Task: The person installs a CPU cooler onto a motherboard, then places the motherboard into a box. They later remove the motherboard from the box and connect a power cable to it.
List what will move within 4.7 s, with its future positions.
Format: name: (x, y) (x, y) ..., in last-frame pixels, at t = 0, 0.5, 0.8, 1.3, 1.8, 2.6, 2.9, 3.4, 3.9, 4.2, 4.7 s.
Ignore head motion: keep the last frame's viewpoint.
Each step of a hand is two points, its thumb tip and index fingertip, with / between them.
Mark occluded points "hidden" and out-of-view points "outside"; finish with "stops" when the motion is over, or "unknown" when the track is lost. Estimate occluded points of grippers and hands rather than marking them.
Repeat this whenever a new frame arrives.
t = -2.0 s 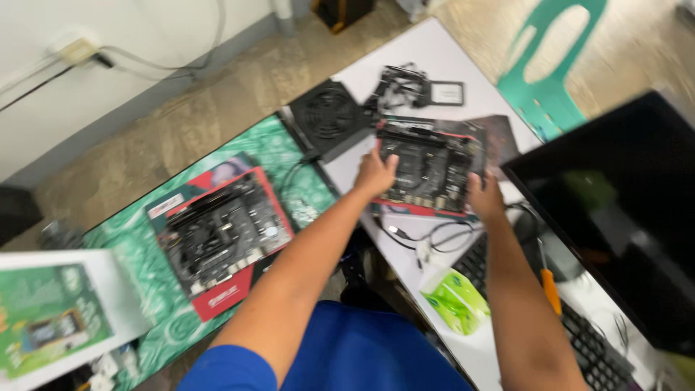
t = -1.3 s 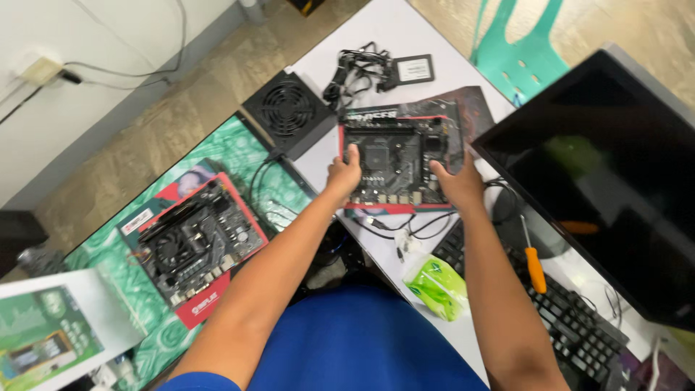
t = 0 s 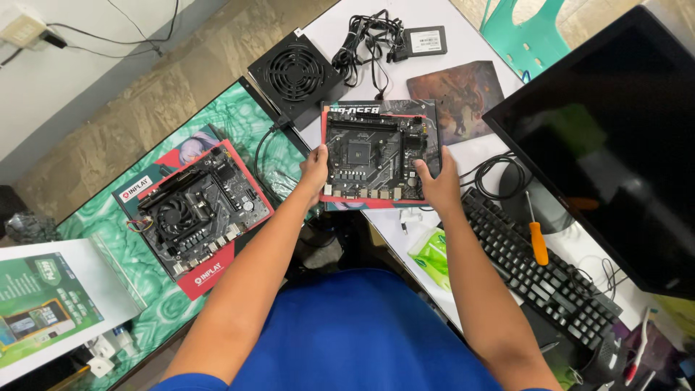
bare motherboard on red foam: (376, 157) (377, 156) (375, 152) (378, 151) (385, 160) (484, 222) (503, 248) (500, 238) (503, 232) stops
green tissue pack: (433, 258) (433, 258) (433, 258) (433, 258) (433, 258) (452, 275) (486, 307) (490, 314) stops
crumpled white tissue: (410, 219) (410, 219) (410, 219) (410, 219) (410, 219) (410, 219) (410, 219) (410, 219) (403, 207) (414, 209) (462, 286)
left hand: (325, 140)/(328, 145) (346, 160)/(334, 159) (341, 173)/(335, 168) (337, 155)/(336, 174) (345, 171)/(344, 169) (428, 276)/(428, 251) (470, 304)/(472, 284) (375, 235)/(375, 227) (407, 211)/(395, 205) (421, 217)/(411, 202) (462, 299)/(462, 282)
right hand: (415, 155)/(443, 138) (423, 190)/(437, 188) (417, 176)/(415, 184) (417, 176)/(413, 185) (430, 171)/(415, 174) (511, 250)/(514, 237) (524, 284)/(524, 276) (515, 260)/(514, 248) (520, 258)/(518, 248) (525, 259)/(523, 249) (524, 261)/(518, 255)

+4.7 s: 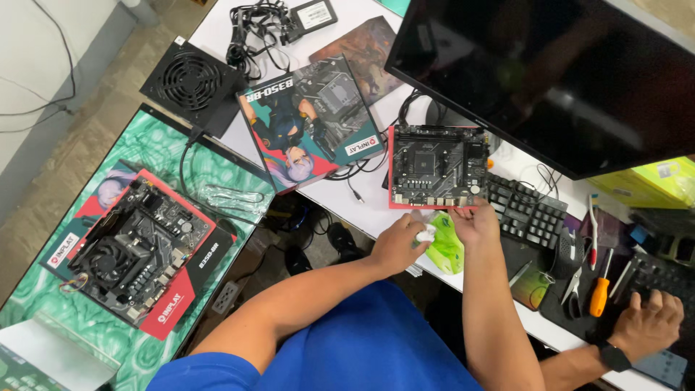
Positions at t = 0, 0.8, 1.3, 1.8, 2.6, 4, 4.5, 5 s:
B350-BR motherboard box: (311, 124) (312, 122) (316, 113) (296, 142) (301, 127) (301, 120) (299, 106) (298, 117)
anti-static bag: hidden hidden hidden hidden hidden (324, 162) (314, 135) (334, 141)
crumpled white tissue: (425, 234) (498, 247) stops
left hand: (426, 246)/(423, 230) (289, 171)/(255, 170) (297, 163)/(299, 169) (260, 175)/(255, 169) (275, 192)/(265, 188) outside (297, 122)/(304, 97) (299, 126)/(306, 107)
right hand: (473, 192)/(467, 189) (451, 200)/(457, 188) (334, 136)/(327, 149) (334, 99)/(331, 95) (342, 166)/(330, 160) (344, 180)/(337, 152) (325, 127)/(334, 95) (358, 155)/(355, 150)

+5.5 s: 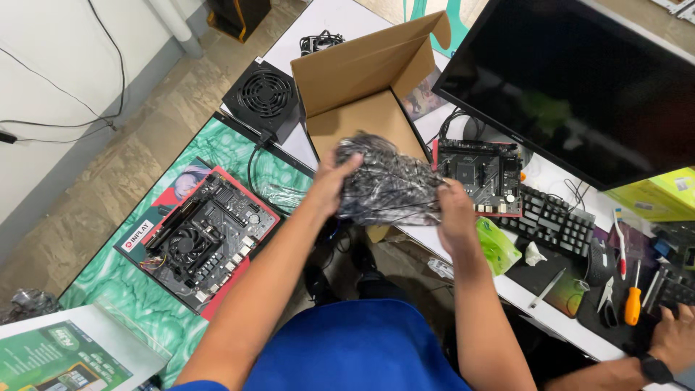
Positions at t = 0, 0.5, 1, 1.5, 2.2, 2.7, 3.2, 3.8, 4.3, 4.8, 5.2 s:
bare motherboard on red foam: (479, 178) (479, 178) (479, 178) (479, 178) (479, 178) (472, 178) (489, 178) (450, 256) (449, 213) (436, 207) (435, 209)
anti-static bag: (388, 185) (375, 174) (372, 140) (379, 157) (410, 145) (418, 149) (409, 154) (423, 142) (421, 141) (410, 144) (411, 145)
left hand: (357, 156)/(352, 143) (327, 145)/(323, 140) (376, 168)/(355, 144) (354, 180)/(356, 157) (384, 170)/(402, 153) (393, 160)/(421, 136) (390, 157)/(414, 144) (413, 158)/(453, 143) (392, 171)/(410, 153) (385, 187)/(384, 180) (380, 187)/(377, 183)
right hand: (438, 185)/(429, 179) (427, 185)/(442, 159) (409, 161)/(401, 149) (391, 207)/(381, 200) (423, 193)/(414, 187) (470, 184)/(460, 178) (490, 176)/(491, 172) (493, 255)/(481, 239) (484, 224)/(480, 213) (464, 219)/(460, 209) (458, 221)/(454, 209)

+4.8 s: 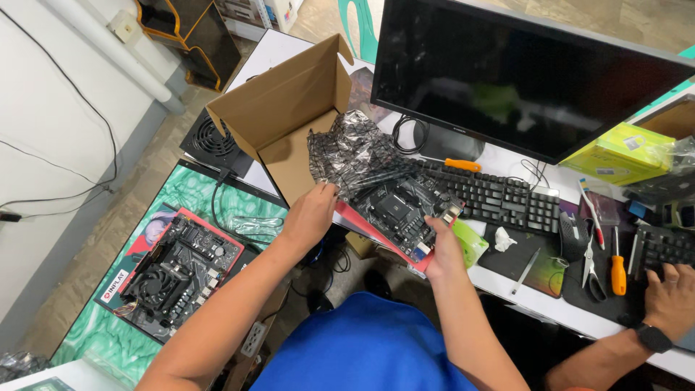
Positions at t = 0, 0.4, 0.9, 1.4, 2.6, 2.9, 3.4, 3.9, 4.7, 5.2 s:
bare motherboard on red foam: (400, 211) (399, 213) (397, 212) (394, 211) (381, 218) (375, 223) (378, 199) (367, 192) (362, 203) (367, 178)
anti-static bag: (353, 155) (354, 156) (352, 157) (356, 157) (322, 160) (324, 164) (348, 161) (345, 172) (315, 161) (352, 156)
left hand: (336, 199)/(335, 193) (332, 200)/(328, 197) (337, 210)/(334, 205) (326, 202)/(324, 202) (393, 168)/(386, 157) (407, 169)/(403, 167) (343, 215)/(337, 204) (340, 247)/(339, 241) (390, 153)/(388, 146) (352, 208)/(328, 199)
right hand: (426, 218)/(423, 209) (421, 221)/(417, 209) (419, 221)/(416, 210) (410, 220)/(427, 209) (384, 226)/(403, 210) (374, 229)/(394, 208) (382, 212)/(392, 193) (382, 198)/(386, 183) (355, 200)/(369, 183) (365, 185)/(360, 173)

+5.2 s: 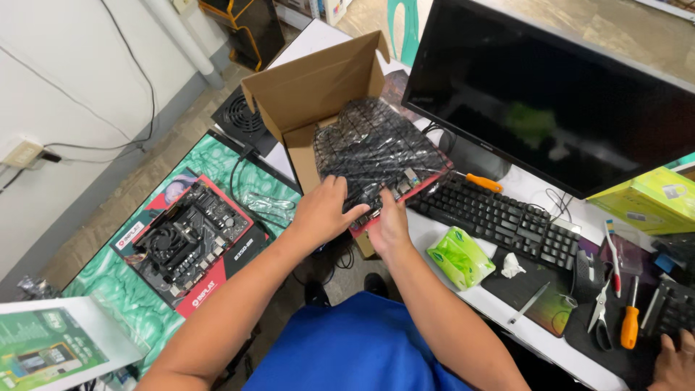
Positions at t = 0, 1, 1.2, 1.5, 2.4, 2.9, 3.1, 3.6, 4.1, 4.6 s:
bare motherboard on red foam: (386, 179) (369, 165) (373, 160) (373, 157) (360, 170) (362, 161) (356, 165) (345, 167) (342, 172) (341, 172)
anti-static bag: (375, 155) (358, 155) (358, 154) (358, 154) (366, 176) (379, 187) (370, 185) (354, 192) (348, 194) (349, 196)
left hand: (365, 206)/(343, 193) (381, 192)/(376, 179) (382, 193)/(370, 177) (376, 187)/(375, 185) (405, 237)/(400, 217) (351, 270)/(349, 257) (381, 237)/(384, 215) (322, 204)/(303, 213) (311, 222)/(316, 210) (296, 229)/(305, 215)
right hand: (382, 187)/(379, 174) (370, 187)/(352, 180) (367, 181)/(356, 176) (360, 187)/(357, 182) (349, 205)/(345, 205) (349, 181)/(346, 185) (362, 203)/(360, 208) (330, 174)/(322, 179) (416, 248)/(409, 246) (408, 212)/(393, 201)

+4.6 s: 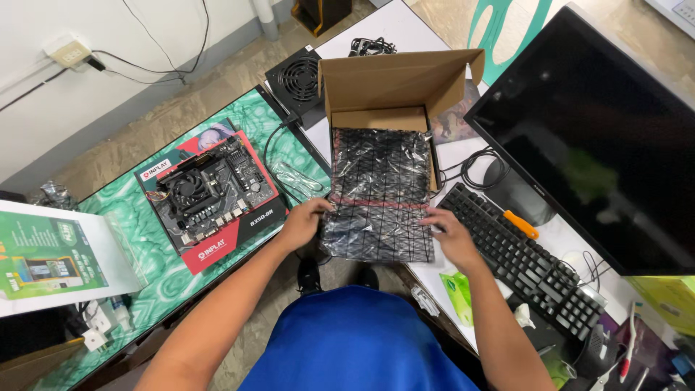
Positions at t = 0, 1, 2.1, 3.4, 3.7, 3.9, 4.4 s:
bare motherboard on red foam: (380, 169) (384, 154) (481, 261) (389, 150) stops
B350-BR motherboard box: (386, 125) (386, 125) (389, 132) (392, 112) (389, 116) (386, 114) (387, 120)
anti-static bag: (380, 195) (384, 151) (486, 262) (389, 150) stops
left hand: (318, 213)/(330, 202) (362, 146)/(327, 110) (384, 181)/(390, 157) (378, 95)/(378, 99) stops
right hand: (434, 230)/(423, 215) (427, 130)/(451, 116) (495, 277)/(502, 262) (387, 157)/(387, 153) (390, 147)/(396, 159) (388, 144)/(419, 174) (313, 194)/(313, 184)

